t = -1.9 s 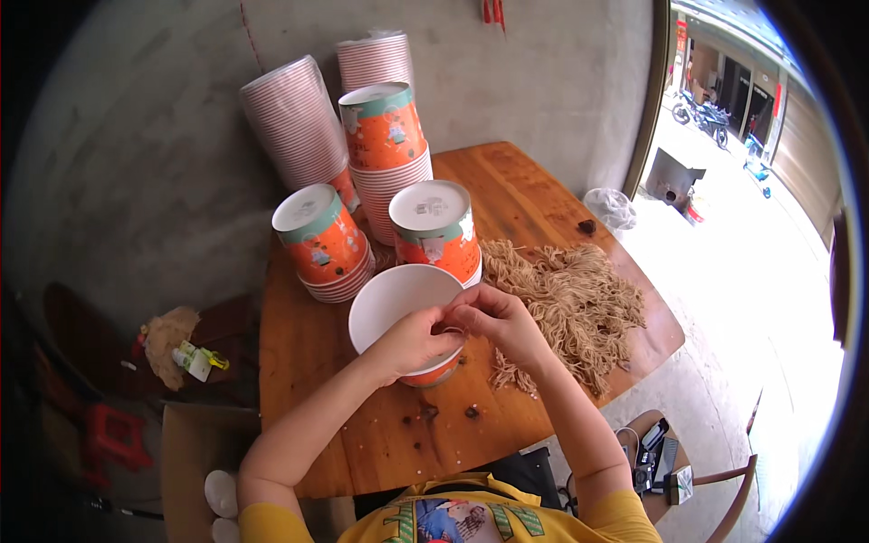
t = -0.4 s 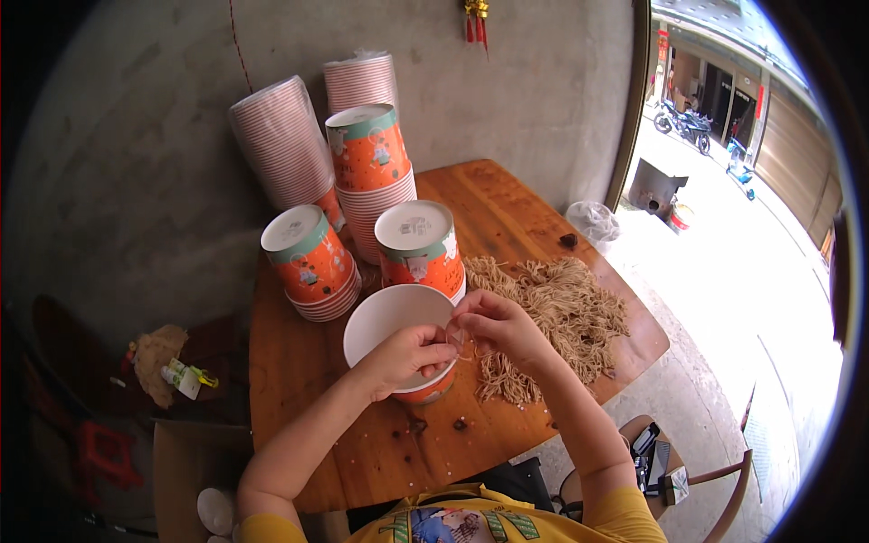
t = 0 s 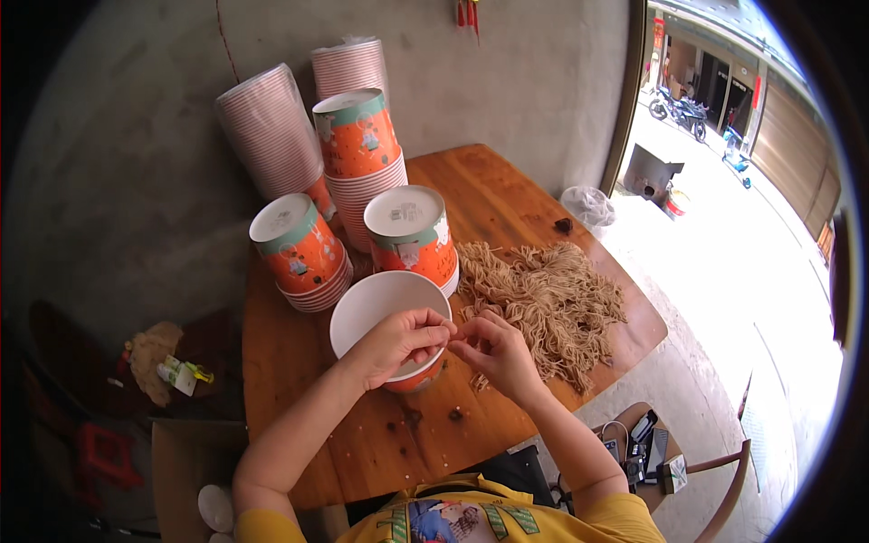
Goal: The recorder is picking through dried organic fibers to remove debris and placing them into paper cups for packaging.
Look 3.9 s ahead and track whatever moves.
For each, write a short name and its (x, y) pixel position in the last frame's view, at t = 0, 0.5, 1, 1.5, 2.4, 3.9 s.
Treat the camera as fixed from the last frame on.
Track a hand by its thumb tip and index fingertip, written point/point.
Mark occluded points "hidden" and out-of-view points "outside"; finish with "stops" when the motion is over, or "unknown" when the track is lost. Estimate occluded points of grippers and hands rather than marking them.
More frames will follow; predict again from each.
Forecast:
left hand: (444, 330)/(452, 332) (443, 330)/(445, 330) (435, 337)/(435, 328) (442, 346)/(440, 317) (438, 353)/(444, 340) (433, 339)/(432, 333)
right hand: (452, 346)/(460, 338) (444, 347)/(445, 347) (449, 345)/(450, 338) stops

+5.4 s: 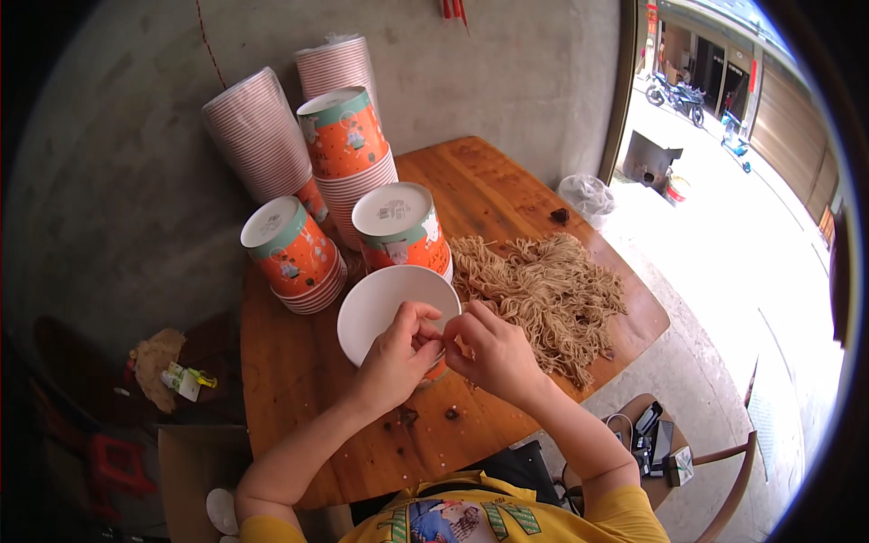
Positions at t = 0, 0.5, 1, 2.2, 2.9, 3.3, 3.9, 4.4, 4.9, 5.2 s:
orange paper cup with white inside: (398, 322) (394, 323) (396, 323) (396, 326) (403, 325) (405, 323) (405, 325) (403, 328) (394, 352) (385, 351)
single strand of tan twine: (444, 339) (448, 337) (445, 333) (450, 348) (448, 352) (451, 350) (450, 354) (438, 361) (418, 360) (366, 363)
left hand: (439, 342)/(435, 318) (437, 342)/(433, 320) (435, 344)/(432, 317) (444, 350)/(435, 343) (437, 351)/(433, 341) (433, 353)/(432, 341) (424, 349)/(424, 344) (418, 355)/(418, 350) (389, 403)/(376, 395) (369, 378)/(364, 377)
right hand: (452, 347)/(453, 334) (463, 334)/(455, 331) (447, 344)/(448, 322) (455, 350)/(454, 340) (457, 357)/(463, 349) (468, 360)/(470, 350) (469, 363)/(474, 353) (455, 374)/(457, 363) (434, 341)/(432, 334) (379, 359)/(380, 353)

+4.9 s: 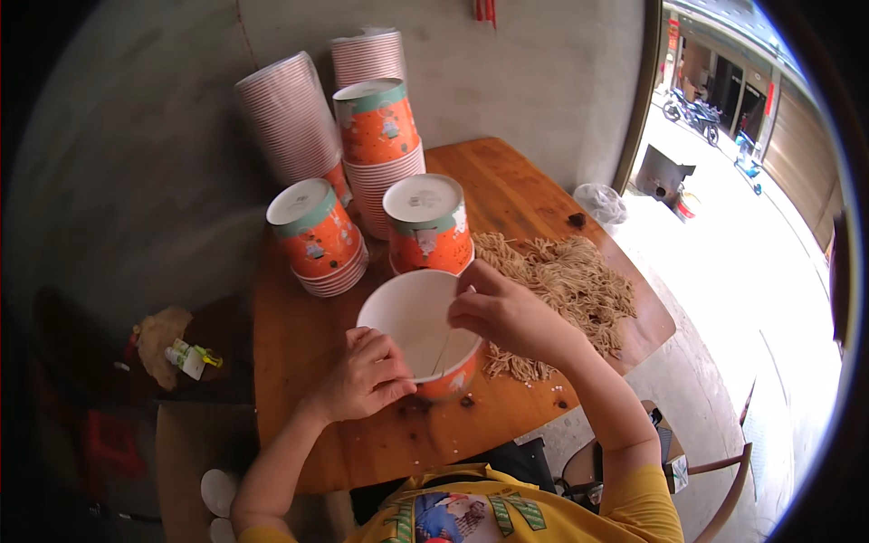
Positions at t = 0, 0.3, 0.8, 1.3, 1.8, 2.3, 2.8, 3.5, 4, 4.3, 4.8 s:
orange paper cup with white inside: (421, 334) (410, 334) (399, 322) (407, 321) (406, 321) (391, 321) (383, 333) (388, 324) (396, 327) (379, 328) (368, 326)
single strand of tan twine: (445, 342) (391, 345) (398, 339) (404, 323) (403, 318) (384, 326) (410, 291) (406, 308) (422, 322) (407, 327) (381, 324)
left hand: (411, 385)/(400, 376) (393, 359)/(388, 358) (392, 352)/(383, 352) (402, 333)/(396, 334) (384, 353)/(377, 355) (357, 370)/(364, 358) (325, 339)/(325, 336) (439, 378)/(437, 328) (415, 320)/(409, 320) (400, 356)/(401, 340) (376, 356)/(383, 340)
right hand: (462, 325)/(460, 318) (404, 342)/(405, 335) (411, 324)/(404, 304) (412, 320)/(405, 308) (415, 292)/(421, 291) (408, 296)/(411, 293) (515, 253)/(506, 247) (445, 375)/(444, 359) (445, 328)/(439, 326) (455, 331)/(446, 331) (414, 364)/(409, 353)

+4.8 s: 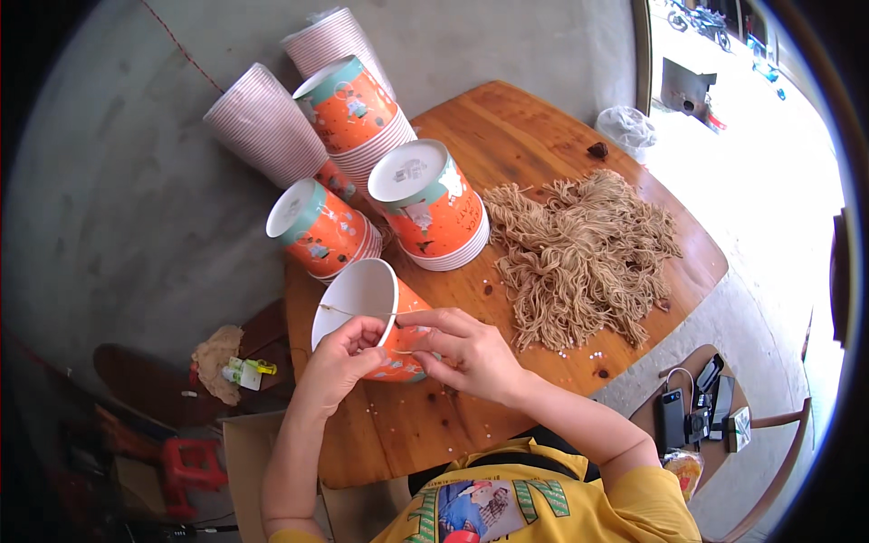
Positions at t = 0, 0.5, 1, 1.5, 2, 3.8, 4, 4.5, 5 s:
orange paper cup with white inside: (372, 322) (371, 321) (370, 321) (370, 322) (373, 324) (408, 318) stops
single strand of tan twine: (383, 318) (373, 316) (373, 310) (373, 317) (380, 319) (397, 304) (399, 305) stops
left hand: (385, 351)/(391, 332) (388, 349)/(392, 330) (387, 348)/(388, 330) (391, 354)/(394, 324) (403, 352)/(411, 326) (459, 304)/(464, 300) (461, 310)/(470, 309) (462, 308)/(471, 302) (469, 303)/(475, 308)
right hand: (423, 354)/(416, 344) (424, 354)/(423, 349) (417, 370)/(420, 365) (414, 340)/(418, 339) (419, 342)/(427, 341) (453, 307)/(451, 296) (450, 309)/(446, 298) (462, 299)/(466, 288) (461, 296)/(464, 285)

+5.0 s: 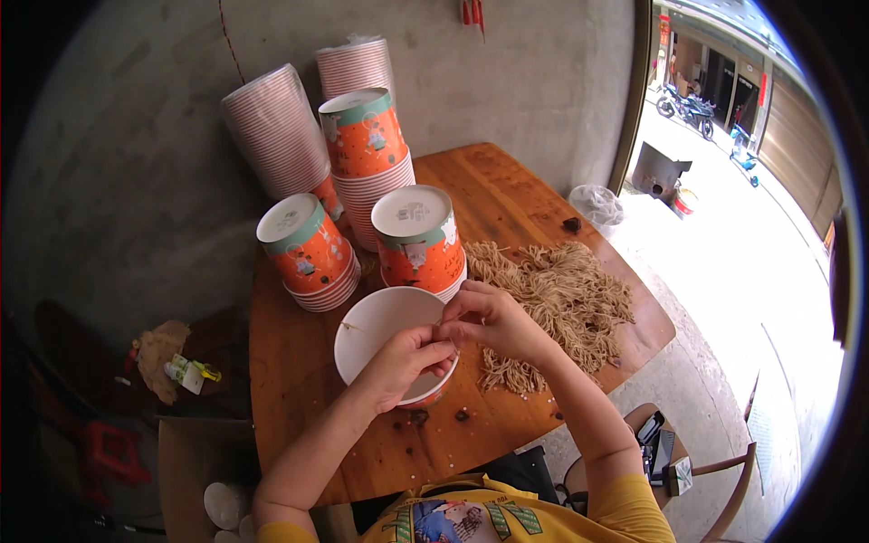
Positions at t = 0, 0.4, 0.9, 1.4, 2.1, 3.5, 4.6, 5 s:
left hand: (453, 339)/(456, 345) (449, 334)/(455, 340) (453, 338)/(455, 332) (453, 344)/(446, 328) (451, 352)/(449, 335) stops
right hand: (447, 332)/(450, 323) (466, 355)/(470, 343) (458, 357)/(467, 352) (464, 350)/(468, 336) (466, 351)/(471, 342) stops

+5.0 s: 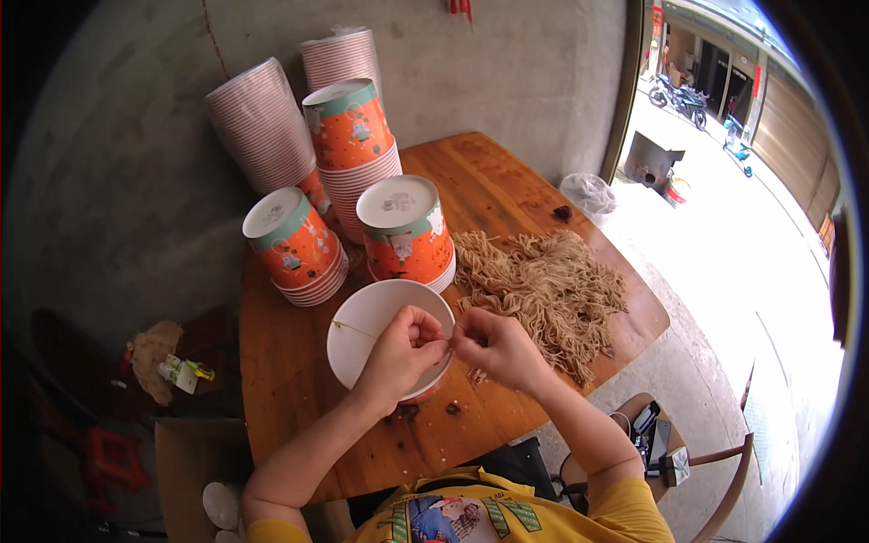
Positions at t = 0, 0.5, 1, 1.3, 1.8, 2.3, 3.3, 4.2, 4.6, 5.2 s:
orange paper cup with white inside: (391, 341) (392, 340) (391, 340) (391, 340) (393, 339) (396, 342) (394, 343) (280, 299) (278, 205) (289, 235)
single strand of tan twine: (380, 337) (381, 337) (387, 338) (387, 338) (389, 333) (389, 334) (400, 339) hidden hidden hidden
left hand: (446, 341)/(434, 328) (447, 342)/(438, 326) (448, 345)/(442, 335) (448, 344)/(444, 337) (447, 344)/(441, 338) (449, 353)/(440, 347) (432, 392)/(425, 379) (237, 227)/(251, 223) (244, 215)/(235, 180) (276, 269)/(246, 251)
right hand: (459, 343)/(458, 335) (460, 343)/(461, 334) (463, 344)/(466, 335) (470, 345)/(470, 338) (471, 347)/(471, 331) (471, 358)/(474, 352) (441, 384)/(424, 378) (322, 319)/(306, 249) (304, 167)/(313, 173) (372, 231)/(377, 191)

